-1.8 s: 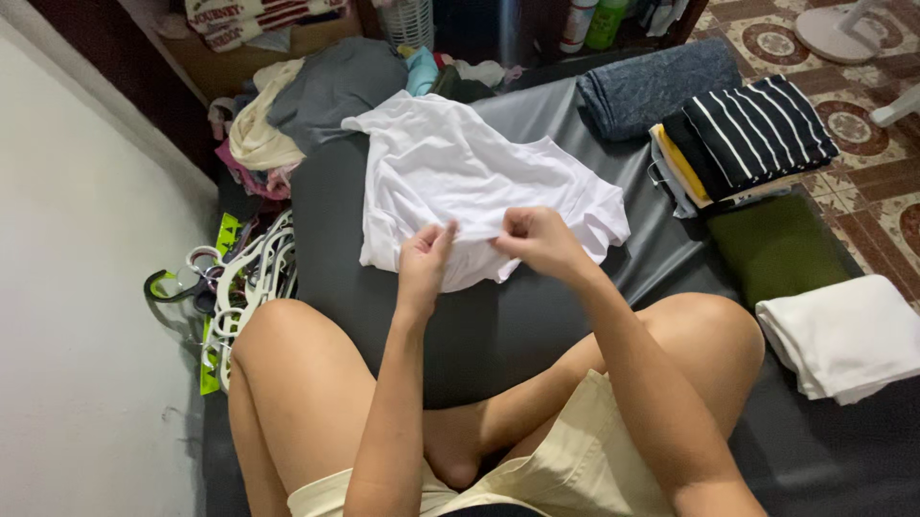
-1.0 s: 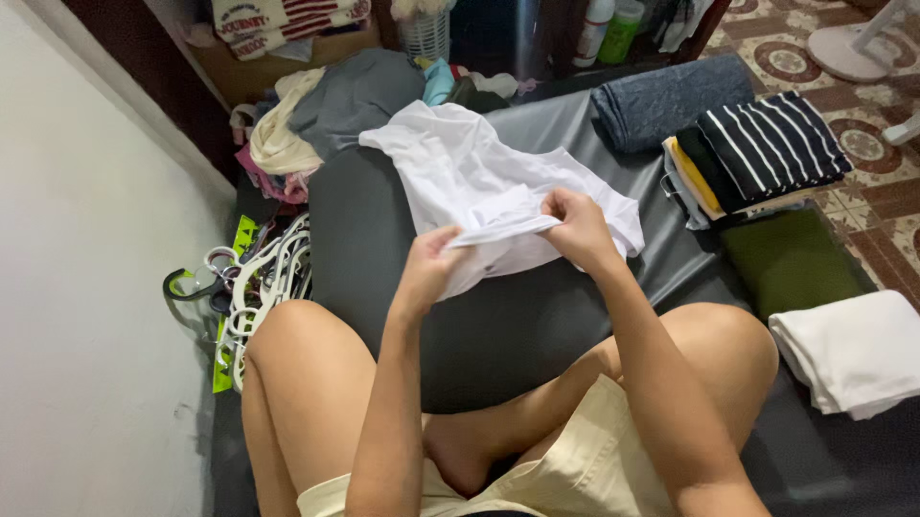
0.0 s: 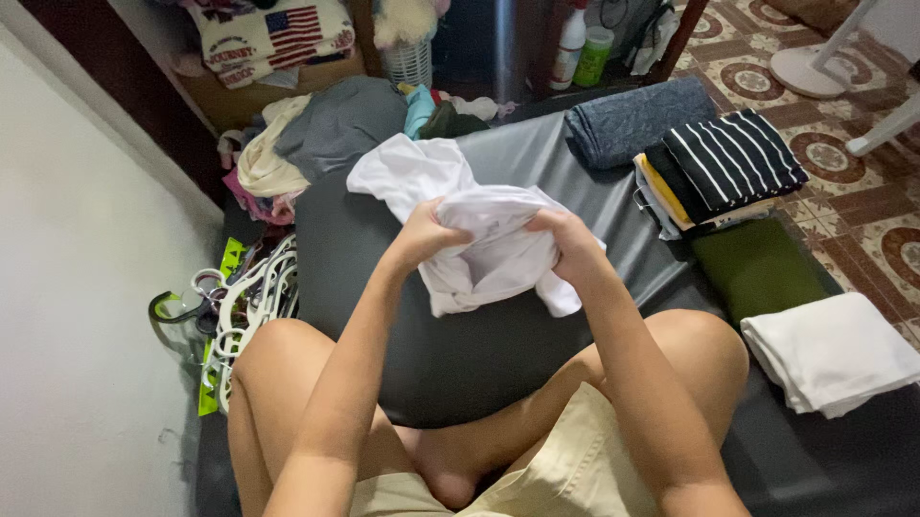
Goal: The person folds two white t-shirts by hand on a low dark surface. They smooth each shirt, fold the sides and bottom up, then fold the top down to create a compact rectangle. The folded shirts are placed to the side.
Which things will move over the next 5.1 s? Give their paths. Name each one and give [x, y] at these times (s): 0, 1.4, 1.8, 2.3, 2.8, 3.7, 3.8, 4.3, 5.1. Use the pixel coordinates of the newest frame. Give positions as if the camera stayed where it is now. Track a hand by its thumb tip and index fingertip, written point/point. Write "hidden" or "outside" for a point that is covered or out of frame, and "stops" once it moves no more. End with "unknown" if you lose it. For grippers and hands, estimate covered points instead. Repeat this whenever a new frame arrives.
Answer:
white t-shirt: [474, 230] [455, 266] [467, 260] [454, 278] [464, 274] [444, 300] [449, 299] [467, 278] [473, 248]
left hand: [468, 234]/[467, 216] [403, 233]/[418, 226] [433, 252]/[431, 229] [407, 257]/[417, 244] [421, 264]/[415, 263] [417, 250]/[444, 244] [427, 255]/[450, 249] [426, 255]/[438, 247] [373, 168]/[362, 160]
right hand: [533, 225]/[519, 216] [488, 257]/[483, 232] [524, 207]/[513, 204] [485, 258]/[479, 242] [505, 229]/[490, 219] [495, 220]/[489, 230] [479, 238]/[471, 246] [511, 249]/[524, 210] [653, 157]/[625, 161]

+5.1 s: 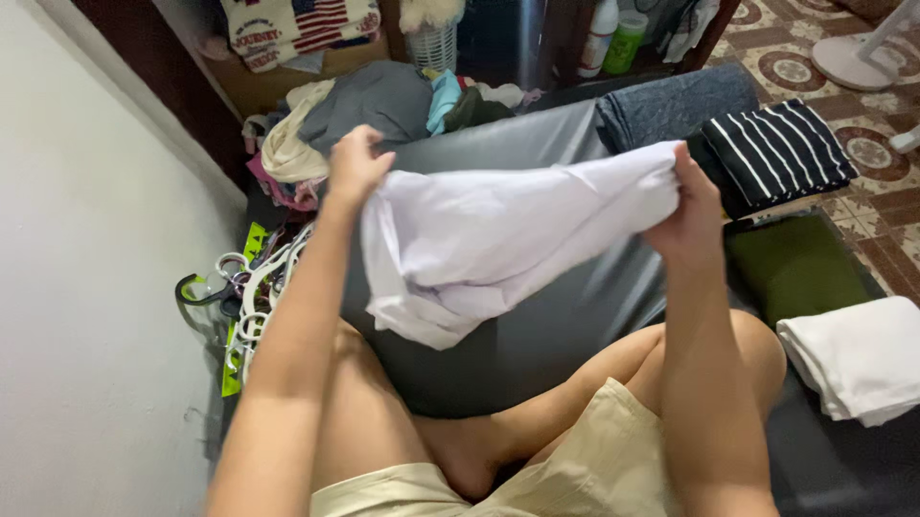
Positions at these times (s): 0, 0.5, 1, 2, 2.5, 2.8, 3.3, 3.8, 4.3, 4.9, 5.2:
white t-shirt: [496, 237] [514, 236] [536, 232] [481, 262] [499, 234] [498, 229] [482, 218] [508, 210] [507, 208] [526, 222] [531, 222]
left hand: [395, 153]/[384, 144] [518, 249]/[510, 221] [459, 219]/[458, 225] [474, 192]/[485, 186] [432, 243]/[423, 206] [409, 219]/[395, 258] [406, 222]/[415, 192] [353, 212]/[358, 211] [308, 214]/[329, 200] [334, 220]/[342, 223] [352, 217]/[344, 206]
right hand: [692, 145]/[661, 150] [699, 140]/[644, 129] [694, 137]/[689, 114] [493, 219]/[489, 199] [596, 162]/[589, 171] [619, 150]/[541, 151] [556, 176]/[525, 177] [674, 138]/[644, 121] [679, 147]/[659, 131] [713, 136]/[682, 125] [676, 145]/[652, 140]

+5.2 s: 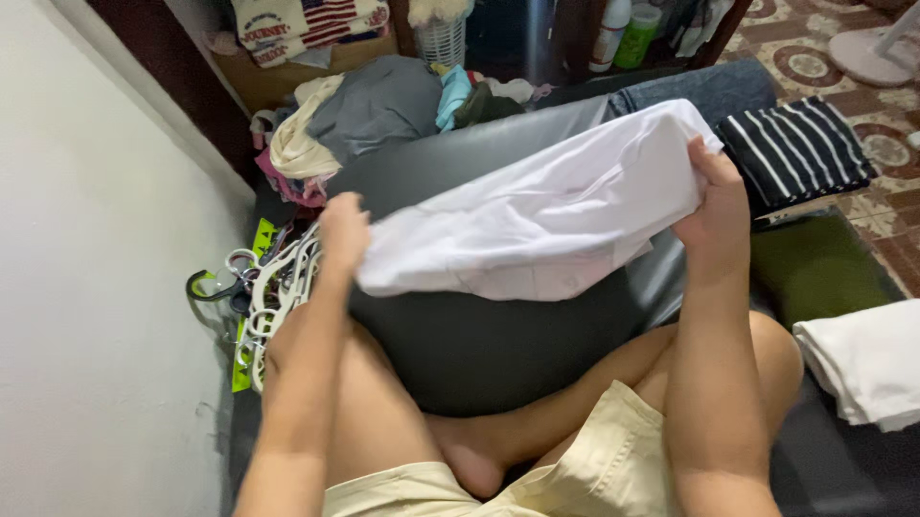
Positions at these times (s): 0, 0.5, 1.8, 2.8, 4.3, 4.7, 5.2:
white t-shirt: [546, 215] [493, 241] [519, 228] [505, 231] [484, 227] [478, 203] [548, 165]
left hand: [365, 208]/[358, 197] [560, 175]/[572, 193] [432, 164]/[447, 169] [403, 177]/[409, 164] [366, 173]/[370, 149] [373, 199]/[358, 155] [390, 205]/[394, 208]
right hand: [699, 138]/[674, 133] [604, 167]/[586, 154] [603, 166]/[599, 145] [597, 168]/[583, 165] [552, 193]/[561, 142] [513, 182]/[542, 111] [633, 68]/[655, 23]

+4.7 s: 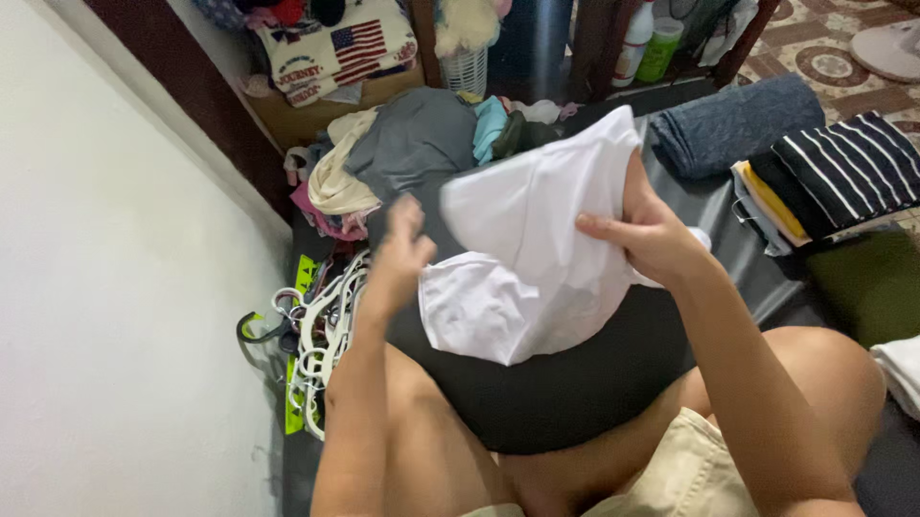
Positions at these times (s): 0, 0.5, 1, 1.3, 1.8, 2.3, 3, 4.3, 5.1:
white t-shirt: [543, 244] [605, 198] [526, 194] [528, 192] [538, 184] [544, 202] [541, 227] [564, 246] [579, 264]
left hand: [427, 240]/[409, 198] [438, 243]/[441, 245] [413, 196]/[398, 202] [444, 254]/[444, 291] [417, 243]/[427, 227] [448, 281]/[428, 260] [480, 341]/[467, 326] [431, 248]/[405, 248] [413, 224]/[417, 222]
right hand: [583, 224]/[604, 148] [699, 102]/[713, 55] [653, 162]/[645, 168] [646, 234]/[672, 243] [705, 151]/[681, 163] [693, 197]/[692, 201] [669, 236]/[684, 215] [711, 232]/[721, 219] [659, 200]/[670, 195]

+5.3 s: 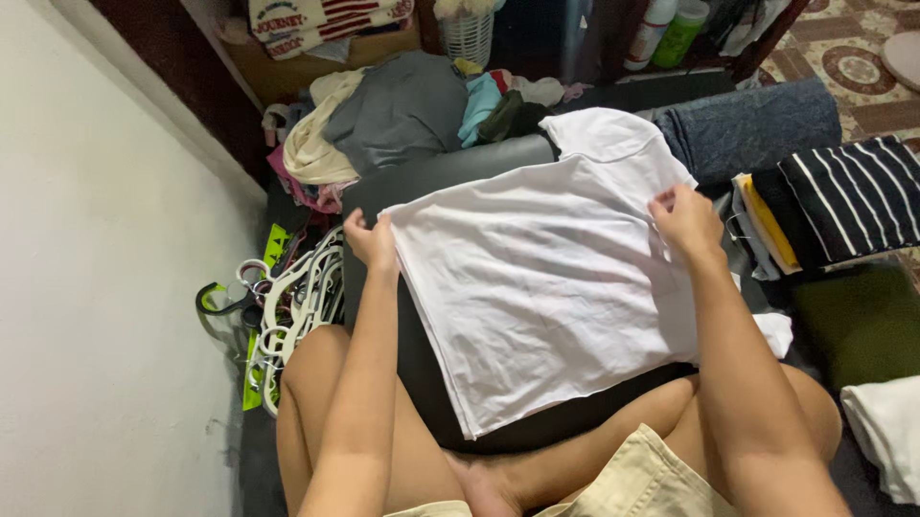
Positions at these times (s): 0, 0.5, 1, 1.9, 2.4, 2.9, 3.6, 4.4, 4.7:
white t-shirt: [558, 270] [549, 276] [533, 205] [526, 209] [533, 214] [529, 212] [545, 205] [544, 215] [546, 216]
left hand: [387, 214]/[363, 209] [404, 227]/[400, 219] [347, 145]/[345, 131] [377, 263]/[370, 270] [377, 280]/[361, 270] [589, 352]/[590, 326] [604, 332]/[602, 325] [642, 322]/[640, 322] [617, 316]/[628, 315]
right hand: [650, 204]/[662, 202] [617, 126]/[634, 102] [642, 40]/[648, 34] [659, 304]/[679, 294] [679, 343]/[702, 344] [677, 217]/[688, 205] [680, 214]/[697, 196] [672, 328]/[680, 319] [698, 325]/[695, 318]

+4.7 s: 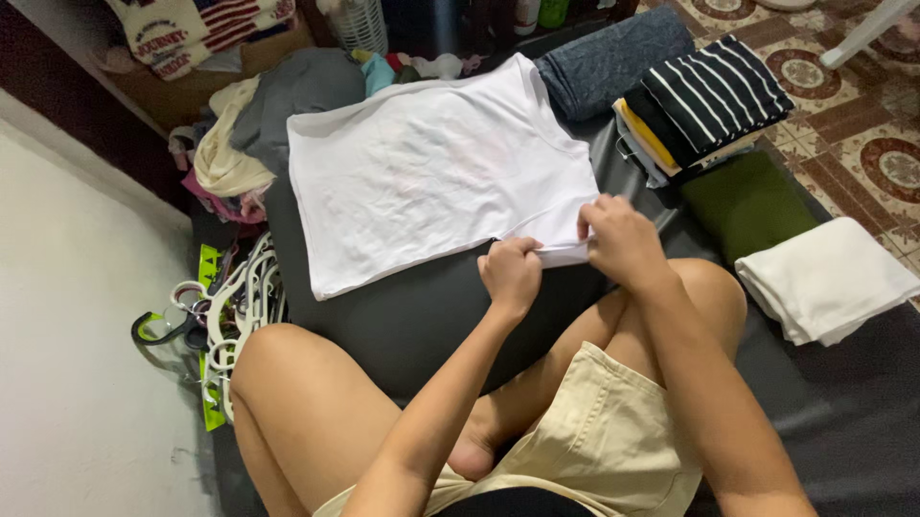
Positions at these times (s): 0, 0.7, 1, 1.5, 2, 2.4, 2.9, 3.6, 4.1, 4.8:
white t-shirt: [443, 172] [444, 173] [444, 172] [442, 175] [443, 170] [440, 171] [439, 170] [438, 182] [419, 164] [422, 161]
left hand: [529, 250]/[539, 247] [537, 291]/[540, 281] [526, 291]/[535, 280] [526, 265]/[525, 246] [492, 265]/[513, 219] [440, 245]/[454, 215] [300, 284]/[316, 262] [288, 306]/[304, 286] [260, 227]/[271, 221] [274, 220]/[279, 238]
right hand: [591, 237]/[586, 230] [606, 270]/[605, 267] [598, 250]/[600, 243] [587, 242]/[596, 236] [581, 219]/[598, 225] [595, 192]/[592, 190] [628, 204]/[596, 168] [620, 231]/[612, 232] [573, 133]/[566, 135] [556, 150]/[567, 155]

